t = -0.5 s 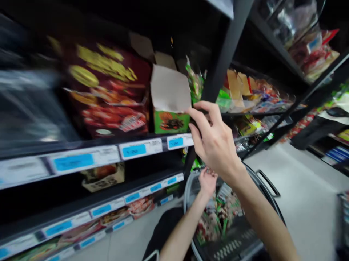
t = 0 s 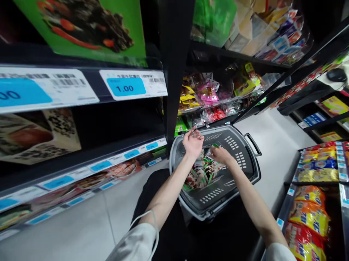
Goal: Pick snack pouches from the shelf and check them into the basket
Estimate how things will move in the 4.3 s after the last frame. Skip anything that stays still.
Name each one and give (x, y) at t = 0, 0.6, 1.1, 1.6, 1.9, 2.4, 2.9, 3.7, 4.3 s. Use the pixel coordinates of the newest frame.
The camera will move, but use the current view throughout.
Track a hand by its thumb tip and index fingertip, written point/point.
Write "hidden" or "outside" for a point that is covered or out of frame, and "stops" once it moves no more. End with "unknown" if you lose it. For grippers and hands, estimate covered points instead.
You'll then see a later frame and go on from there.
left hand: (191, 130)/(194, 128) (191, 130)/(193, 129) (201, 134)/(201, 134) (222, 149)/(219, 144) (222, 146)/(219, 142) (223, 154)/(221, 146) (222, 155)/(219, 149) (221, 153)/(219, 148) (218, 154)/(229, 147)
right hand: (210, 155)/(211, 154) (196, 182)/(196, 179) (201, 161)/(200, 158) (231, 136)/(233, 135) (228, 136)/(226, 136) (235, 136)/(232, 138) (233, 140)/(231, 140) (235, 137)/(232, 136) (239, 137)/(235, 138)

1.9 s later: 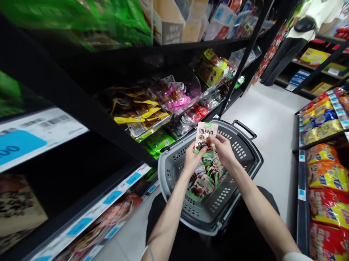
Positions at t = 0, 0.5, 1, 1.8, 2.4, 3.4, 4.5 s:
beige and green snack pouch: (206, 138) (211, 139) (211, 141) (211, 141) (213, 137) stops
left hand: (208, 147)/(205, 143) (213, 154)/(209, 146) (212, 155)/(208, 150) (211, 154)/(208, 149) (209, 156)/(216, 145) (206, 144)/(205, 145) (209, 147)/(206, 145)
right hand: (209, 135)/(209, 134) (216, 132)/(215, 135) (217, 136)/(216, 136) (217, 133)/(214, 133) (222, 131)/(219, 132) stops

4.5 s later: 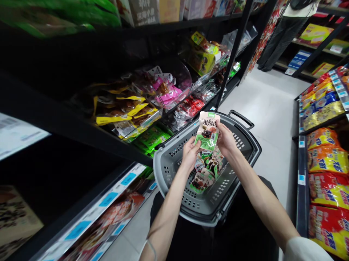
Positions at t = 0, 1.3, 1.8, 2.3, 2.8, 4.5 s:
beige and green snack pouch: (208, 131) (207, 131) (207, 132) (198, 140) (208, 132) hidden
left hand: (203, 140)/(201, 139) (203, 140)/(201, 139) (202, 140)/(201, 139) (200, 139)/(202, 137) (205, 141)/(204, 137) (181, 132)/(192, 132)
right hand: (215, 120)/(214, 122) (215, 120)/(213, 124) (215, 120)/(213, 123) (202, 131)/(201, 130) (208, 126)/(208, 127) unknown

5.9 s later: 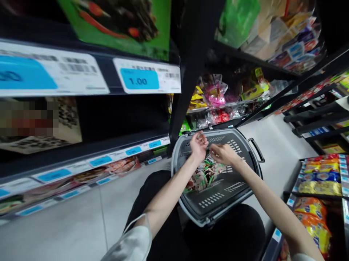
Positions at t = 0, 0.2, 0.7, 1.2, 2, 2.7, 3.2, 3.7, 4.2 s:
beige and green snack pouch: hidden hidden hidden (194, 171) (215, 146) (223, 142) (222, 144) stops
left hand: (199, 133)/(202, 132) (201, 134)/(204, 132) (220, 135)/(224, 138) (211, 145)/(214, 144) (216, 146)/(212, 138) (216, 142)/(214, 134) (207, 137)/(210, 133) (209, 139)/(211, 136) (207, 136)/(211, 134)
right hand: (213, 156)/(214, 157) (208, 178)/(212, 176) (196, 174)/(196, 171) (202, 166)/(199, 163) (216, 145)/(213, 139) (224, 142)/(223, 137) (223, 143)/(223, 140) stops

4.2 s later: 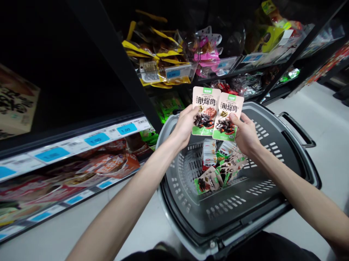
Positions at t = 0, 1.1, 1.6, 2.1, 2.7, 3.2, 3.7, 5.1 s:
beige and green snack pouch: (205, 111) (205, 110) (205, 110) (201, 117) (198, 114) (192, 112) (203, 113) (210, 117)
beige and green snack pouch: (228, 117) (226, 116) (226, 117) (216, 123) (226, 119) (208, 154) (205, 182) (205, 182)
left hand: (200, 107)/(206, 104) (203, 109)/(208, 104) (202, 109)/(207, 104) (202, 116)/(205, 113) (196, 110)/(198, 105) (194, 99)/(209, 95) (212, 113)/(213, 107) (207, 102)/(214, 111)
right hand: (230, 113)/(229, 111) (226, 113)/(226, 111) (226, 114)/(226, 112) (217, 118)/(216, 117) (227, 116)/(225, 117) (206, 156)/(211, 153) (208, 175)/(203, 171) (212, 135)/(209, 144)

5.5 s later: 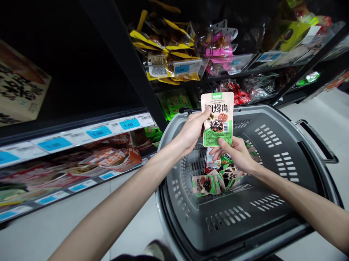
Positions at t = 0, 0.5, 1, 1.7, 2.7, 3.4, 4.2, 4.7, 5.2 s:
beige and green snack pouch: (218, 120) (217, 120) (217, 120) (218, 120) (218, 120) (223, 127) hidden hidden hidden
left hand: (216, 103)/(221, 112) (215, 103)/(222, 112) (216, 103)/(222, 114) (213, 106)/(222, 114) (213, 107)/(223, 113) (217, 113)/(222, 123) (174, 93)/(188, 91) (184, 93)/(197, 98) (188, 95)/(201, 100)
right hand: (218, 139)/(214, 149) (217, 139)/(214, 149) (217, 139)/(215, 151) (217, 139)/(215, 151) (219, 140)/(215, 152) (220, 135)/(220, 145) unknown

